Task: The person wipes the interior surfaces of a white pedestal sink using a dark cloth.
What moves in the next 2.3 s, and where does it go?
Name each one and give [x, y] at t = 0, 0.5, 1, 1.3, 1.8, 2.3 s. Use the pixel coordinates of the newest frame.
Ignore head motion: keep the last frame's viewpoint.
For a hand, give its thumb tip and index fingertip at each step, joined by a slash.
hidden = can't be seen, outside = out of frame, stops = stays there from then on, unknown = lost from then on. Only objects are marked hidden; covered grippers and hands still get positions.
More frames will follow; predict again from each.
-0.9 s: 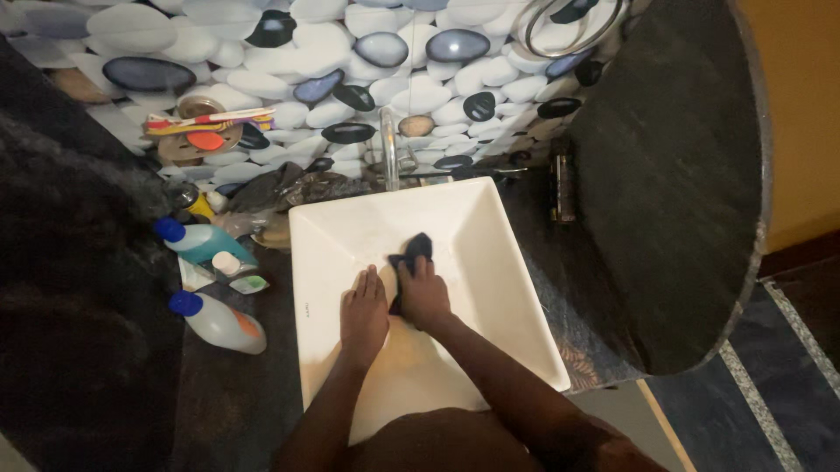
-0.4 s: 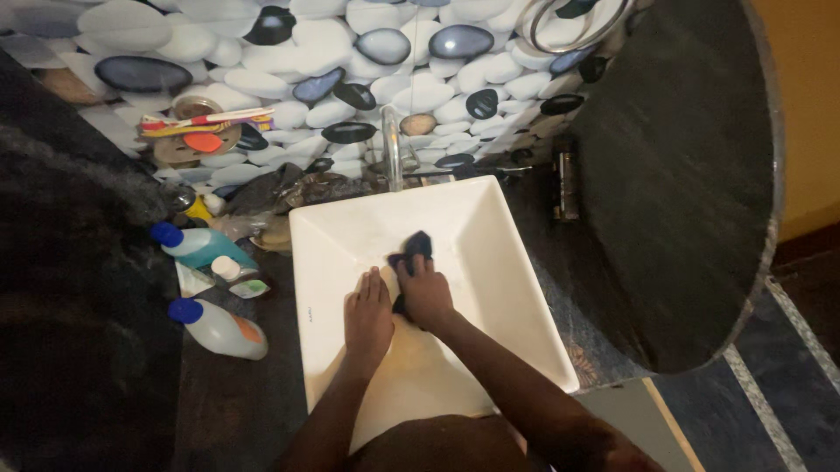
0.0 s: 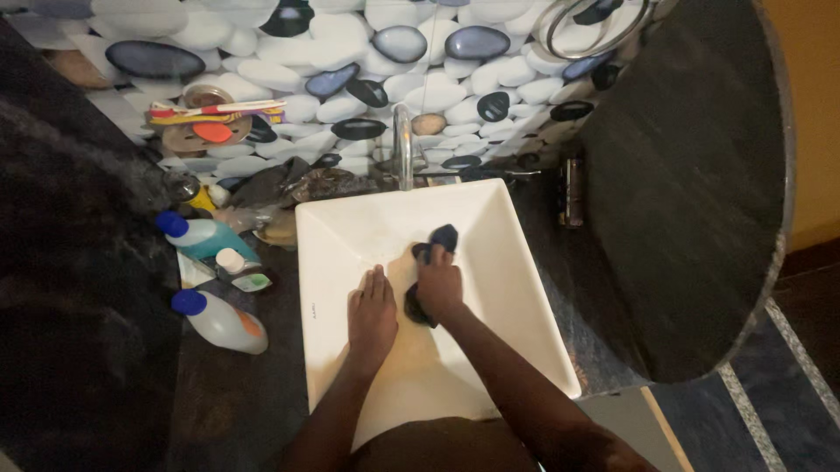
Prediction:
dark cloth: [433, 254] [446, 256] [451, 252] [427, 259] [416, 269] [422, 270]
right hand: [425, 279]/[426, 257] [438, 274]/[440, 247] [443, 272]/[442, 244] [430, 288]/[417, 262] [408, 304]/[407, 272] [420, 301]/[415, 275]

